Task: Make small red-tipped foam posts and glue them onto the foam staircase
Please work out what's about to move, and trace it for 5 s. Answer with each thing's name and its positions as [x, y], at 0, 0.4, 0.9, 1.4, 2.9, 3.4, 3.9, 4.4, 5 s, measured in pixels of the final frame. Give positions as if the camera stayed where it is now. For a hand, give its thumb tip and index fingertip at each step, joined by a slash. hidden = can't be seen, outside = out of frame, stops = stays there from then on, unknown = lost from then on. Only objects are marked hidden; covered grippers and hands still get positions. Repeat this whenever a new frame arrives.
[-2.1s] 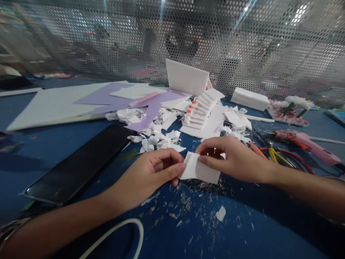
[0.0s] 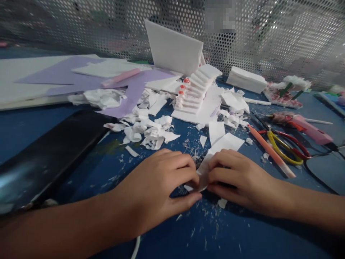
white paper strip: [217, 153] [216, 152] [218, 150] [217, 151] [215, 142] [210, 145] stops
left hand: [196, 191]/[194, 191] [193, 185]/[189, 190] [188, 186]/[196, 187] [189, 189]/[194, 188] [220, 173]/[209, 179] [216, 186]/[211, 191] [210, 176]/[203, 181] [209, 179]/[209, 179] [212, 187]/[212, 179]
right hand: [209, 187]/[208, 187] [208, 185]/[213, 188] [208, 190]/[205, 189] [205, 185]/[204, 185] [226, 174]/[228, 181] [224, 187]/[220, 187] [220, 180]/[219, 182] [219, 178]/[221, 179] [222, 182]/[219, 183]

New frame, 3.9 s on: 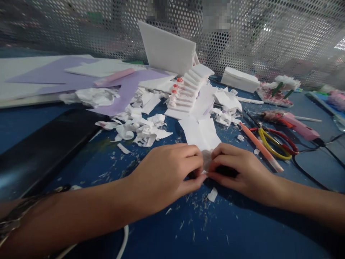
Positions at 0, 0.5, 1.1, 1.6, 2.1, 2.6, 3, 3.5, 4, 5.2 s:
white paper strip: [199, 140] [200, 139] [199, 139] [200, 140] [199, 139] [199, 139] [199, 138] [199, 138] [197, 132] [202, 147]
left hand: [201, 171]/[194, 177] [200, 174]/[200, 174] [203, 182]/[203, 175] [202, 176]/[199, 177] [206, 174]/[202, 176] [203, 172]/[199, 177] [204, 171]/[202, 175] [203, 174]/[198, 177] [206, 169]/[200, 169] [203, 188]/[201, 193]
right hand: [211, 174]/[210, 177] [210, 173]/[212, 174] [213, 177]/[210, 178] [215, 176]/[212, 177] [211, 170]/[209, 173] [211, 176]/[209, 177] [211, 172]/[208, 173] [214, 170]/[211, 173] [211, 166]/[211, 168] [210, 191]/[211, 192]

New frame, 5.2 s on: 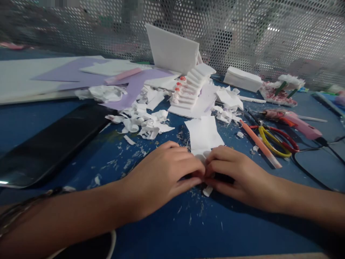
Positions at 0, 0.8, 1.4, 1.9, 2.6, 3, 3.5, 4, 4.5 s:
white paper strip: [201, 140] [201, 143] [201, 139] [212, 134] [217, 116] [213, 120] [213, 125] [216, 124] [218, 123]
left hand: [201, 178]/[199, 183] [200, 183]/[195, 183] [205, 171]/[201, 172] [207, 120]/[203, 120] [211, 95]/[208, 103] [210, 106]/[205, 115] [206, 111]/[206, 118] [208, 109]/[212, 113] [208, 111]/[210, 110]
right hand: [207, 181]/[208, 183] [209, 181]/[212, 184] [212, 168]/[212, 171] [214, 116]/[210, 111] [216, 104]/[206, 102] [217, 109]/[210, 111] [211, 114]/[212, 116] [214, 111]/[217, 111] [219, 106]/[217, 108]

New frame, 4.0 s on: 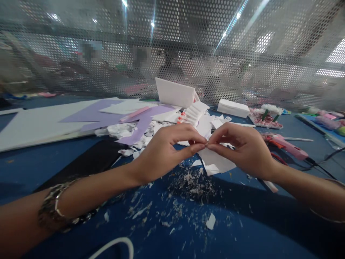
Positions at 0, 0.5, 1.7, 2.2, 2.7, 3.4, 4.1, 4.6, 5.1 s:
left hand: [204, 146]/[207, 148] [204, 148]/[206, 148] [206, 149]/[206, 153] [209, 148]/[209, 150] [208, 146]/[207, 152] [208, 150]/[208, 154] [206, 148]/[207, 149] [209, 148]/[213, 153] [205, 144]/[205, 153]
right hand: [209, 148]/[211, 146] [211, 145]/[210, 146] [212, 151]/[214, 150] [211, 152]/[209, 143] [219, 152]/[208, 151] [211, 149]/[213, 149] [211, 145]/[214, 147] [215, 148]/[212, 150] [211, 151]/[206, 148]

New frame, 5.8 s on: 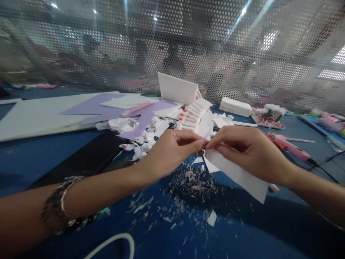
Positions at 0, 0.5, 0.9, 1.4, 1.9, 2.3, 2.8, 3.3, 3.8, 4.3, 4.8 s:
white paper strip: [234, 173] [221, 154] [225, 163] [218, 156] [218, 156] [223, 160] [225, 159] [219, 163] [222, 164] [219, 157] [216, 156]
left hand: [209, 142]/[211, 150] [210, 147]/[209, 157] [210, 148]/[210, 158] [211, 150]/[210, 159] [210, 150]/[211, 159] [211, 152]/[211, 153] [212, 150]/[214, 153] [213, 150]/[209, 146] [212, 152]/[213, 149] [210, 147]/[212, 145] [210, 146]/[214, 146]
right hand: [217, 148]/[209, 152] [215, 151]/[213, 154] [214, 153]/[213, 153] [215, 152]/[215, 154] [213, 150]/[214, 151] [214, 147]/[217, 150] [216, 143]/[215, 146] [213, 149]/[213, 150] [211, 150]/[216, 148] [214, 150]/[207, 145] [218, 151]/[208, 151]

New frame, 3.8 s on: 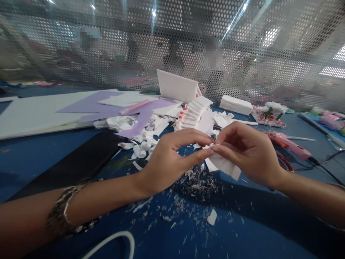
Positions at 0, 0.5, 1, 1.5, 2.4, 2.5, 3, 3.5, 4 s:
white paper strip: [223, 163] [219, 155] [216, 154] [225, 163] [207, 155] [208, 156] [211, 158] [215, 157] [216, 159]
left hand: [212, 151]/[214, 147] [210, 145]/[212, 144] [211, 145]/[214, 145] [211, 150]/[215, 150] [208, 158]/[209, 159] [207, 159]/[210, 160] [210, 162]/[212, 158] [205, 152]/[210, 150] [205, 151]/[208, 151]
right hand: [211, 149]/[217, 146] [214, 148]/[207, 144] [219, 150]/[209, 150] [213, 152]/[208, 149] [217, 159]/[211, 159] [214, 158]/[211, 159] [210, 156]/[213, 156] [210, 150]/[211, 153] [211, 150]/[211, 152]

